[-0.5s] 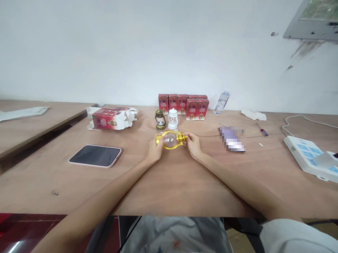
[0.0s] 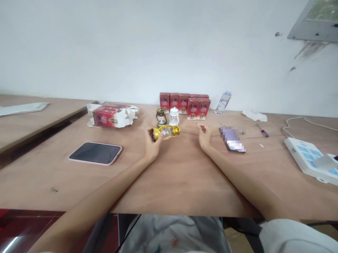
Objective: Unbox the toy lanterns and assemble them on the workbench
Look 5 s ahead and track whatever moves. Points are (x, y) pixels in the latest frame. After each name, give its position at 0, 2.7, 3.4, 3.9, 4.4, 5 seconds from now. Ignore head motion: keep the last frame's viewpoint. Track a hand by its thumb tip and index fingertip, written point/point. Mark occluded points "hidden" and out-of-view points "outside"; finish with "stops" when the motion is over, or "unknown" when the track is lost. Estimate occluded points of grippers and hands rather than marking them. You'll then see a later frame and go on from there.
gold toy lantern: (166, 133) (170, 146) (170, 146) (172, 148) (170, 139) (174, 135)

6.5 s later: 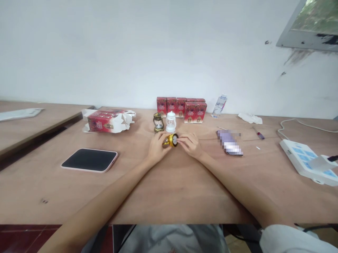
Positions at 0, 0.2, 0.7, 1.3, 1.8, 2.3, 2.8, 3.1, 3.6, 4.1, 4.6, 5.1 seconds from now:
right hand: (179, 142)/(177, 141) (178, 143)/(175, 143) (177, 145)/(174, 145) (178, 144)/(176, 146) (186, 133)/(187, 136) (180, 139)/(180, 139) (177, 142)/(176, 142) (177, 143)/(176, 143) (177, 142)/(176, 143) (178, 142)/(175, 141) (178, 142)/(176, 142) (179, 142)/(177, 143)

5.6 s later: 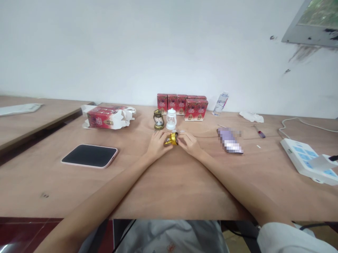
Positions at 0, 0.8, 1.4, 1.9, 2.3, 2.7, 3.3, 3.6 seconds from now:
gold toy lantern: (170, 140) (164, 146) (161, 147) (160, 145) (164, 141) (175, 142) (174, 117) hidden
left hand: (171, 144)/(171, 134) (166, 141)/(166, 138) (165, 143)/(166, 141) (164, 139)/(165, 139) (168, 136)/(166, 135) (178, 145)/(177, 138) (175, 123)/(181, 126) (186, 111)/(186, 113)
right hand: (179, 139)/(177, 140) (174, 149)/(172, 143) (170, 154)/(171, 148) (172, 150)/(170, 145) (181, 134)/(177, 131) (180, 132)/(177, 138) (177, 140)/(181, 142) (177, 152)/(179, 149)

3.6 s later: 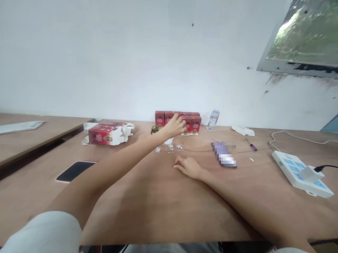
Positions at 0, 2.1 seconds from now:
white toy lantern: (169, 141) (169, 132)
left hand: (181, 127)/(182, 129) (168, 132)/(173, 124)
right hand: (174, 167)/(176, 164) (179, 141)/(180, 141)

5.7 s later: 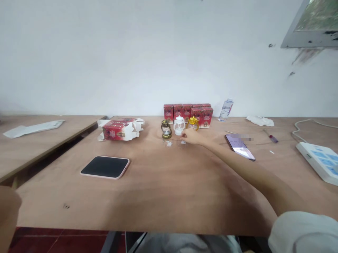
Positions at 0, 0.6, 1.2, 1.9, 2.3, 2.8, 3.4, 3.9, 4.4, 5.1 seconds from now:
red lantern box: (197, 116) (197, 116) (197, 115) (214, 97) (182, 149) (180, 148) (182, 149) (186, 147) (159, 133) (167, 146)
right hand: (181, 140)/(182, 140) (185, 136)/(183, 135) (199, 118)/(195, 108) (217, 101)/(226, 88) (199, 150)/(195, 141) (207, 146)/(200, 140) (197, 149)/(196, 151) (206, 141)/(205, 140) (217, 130)/(216, 131) (189, 162)/(186, 151)

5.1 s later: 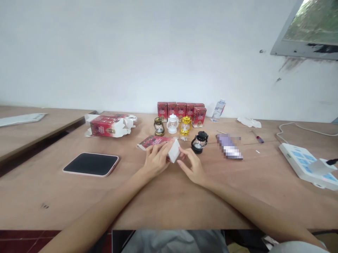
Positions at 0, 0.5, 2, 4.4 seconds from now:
red lantern box: (158, 144) (158, 143) (154, 143) (105, 136)
left hand: (170, 155)/(173, 143) (171, 155)/(175, 146) (172, 154)/(177, 152) (125, 125)/(124, 121)
right hand: (180, 161)/(178, 150) (183, 155)/(180, 155) (182, 163)/(178, 151) (197, 144)/(199, 134)

